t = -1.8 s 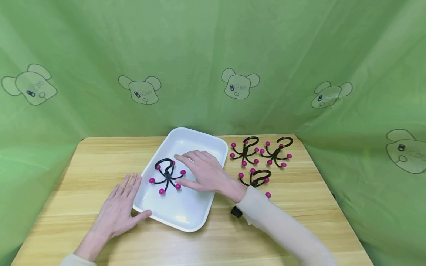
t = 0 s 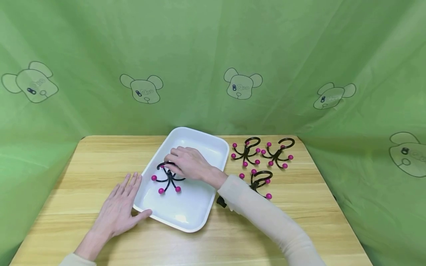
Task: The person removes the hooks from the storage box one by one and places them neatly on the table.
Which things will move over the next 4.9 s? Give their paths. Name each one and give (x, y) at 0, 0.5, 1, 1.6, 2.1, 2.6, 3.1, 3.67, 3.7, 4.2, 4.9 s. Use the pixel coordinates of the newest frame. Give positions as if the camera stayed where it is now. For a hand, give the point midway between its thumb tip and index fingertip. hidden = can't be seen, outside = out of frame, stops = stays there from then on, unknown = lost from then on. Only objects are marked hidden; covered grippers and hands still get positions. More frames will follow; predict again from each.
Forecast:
black multi-prong hook with pink ball tips: (169, 176) (176, 174) (185, 170) (199, 162) (220, 154) (242, 149) (262, 148) (282, 151) (283, 151) (296, 162) (296, 181)
right hand: (177, 164) (184, 161) (194, 158) (212, 149) (234, 140) (259, 134) (283, 131) (303, 136) (304, 136) (319, 148) (318, 169)

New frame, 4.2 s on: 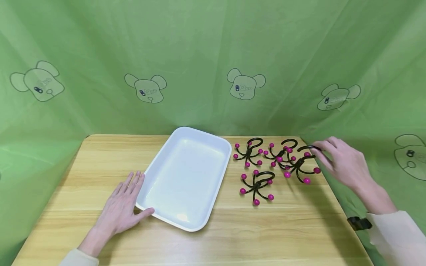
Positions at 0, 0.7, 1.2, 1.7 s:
black multi-prong hook with pink ball tips: (299, 163) (298, 182) (297, 187) (295, 186)
right hand: (322, 149) (321, 171) (319, 177) (318, 175)

